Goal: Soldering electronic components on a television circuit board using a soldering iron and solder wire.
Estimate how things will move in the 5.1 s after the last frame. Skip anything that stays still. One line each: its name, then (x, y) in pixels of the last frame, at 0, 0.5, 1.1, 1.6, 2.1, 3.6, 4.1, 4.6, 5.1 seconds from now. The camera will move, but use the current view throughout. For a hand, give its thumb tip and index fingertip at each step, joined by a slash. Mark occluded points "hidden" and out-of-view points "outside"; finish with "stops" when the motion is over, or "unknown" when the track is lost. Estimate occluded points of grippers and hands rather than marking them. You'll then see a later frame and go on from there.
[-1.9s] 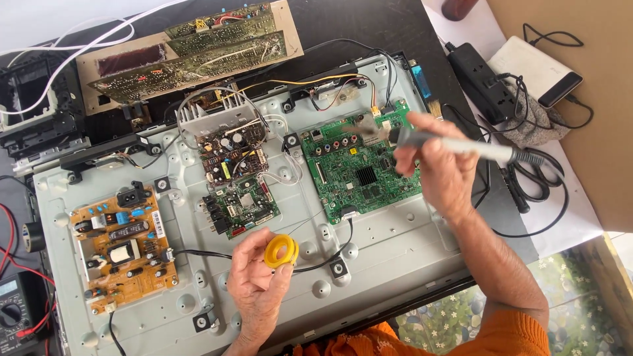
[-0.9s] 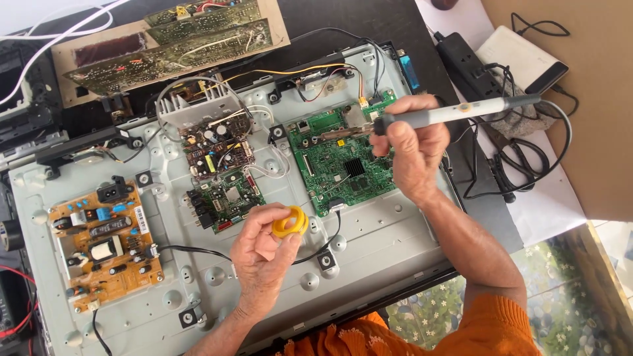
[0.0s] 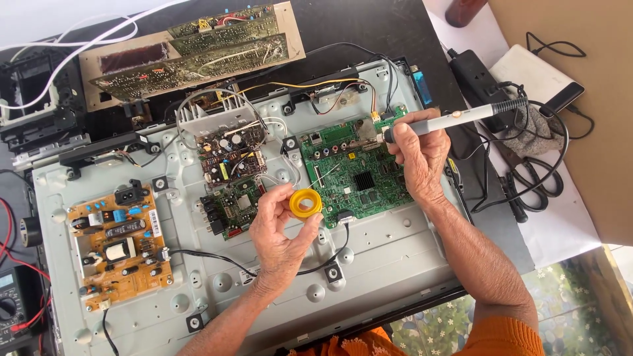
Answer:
grey soldering iron: (435, 124) (431, 127) (428, 129) (426, 130) (423, 129) (419, 136) (423, 138) (410, 172) (414, 177)
right hand: (402, 120)/(398, 124) (390, 127)/(391, 129) (384, 130)/(387, 131) (383, 131)/(385, 132) (383, 132)/(385, 134) (380, 138)/(383, 139) (382, 139)/(384, 138) (364, 162)/(372, 154) (376, 178)/(385, 159)

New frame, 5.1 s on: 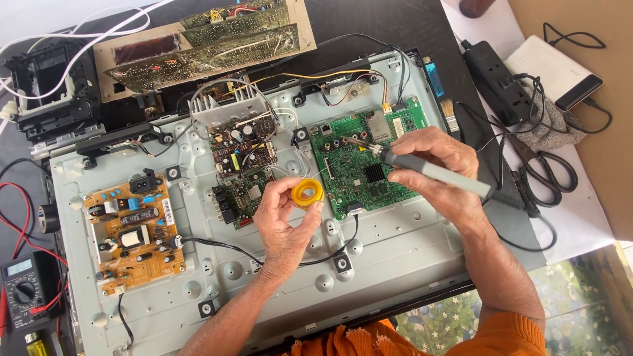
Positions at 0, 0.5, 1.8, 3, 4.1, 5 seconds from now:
grey soldering iron: (427, 169) (433, 150) (427, 168) (425, 196) (416, 203) (416, 202)
yellow solder wire spool: (308, 193) (308, 193) (313, 194) (312, 193) (320, 192) (326, 194)
left hand: (322, 202)/(300, 179) (321, 203)/(296, 179) (326, 202)/(304, 181) (326, 202)/(316, 196) (333, 201)/(323, 192) (334, 201)/(329, 195)
right hand: (388, 171)/(398, 151) (394, 150)/(403, 140) (383, 160)/(392, 153) (388, 173)/(392, 172) (380, 181)/(385, 177) (379, 180)/(384, 176)

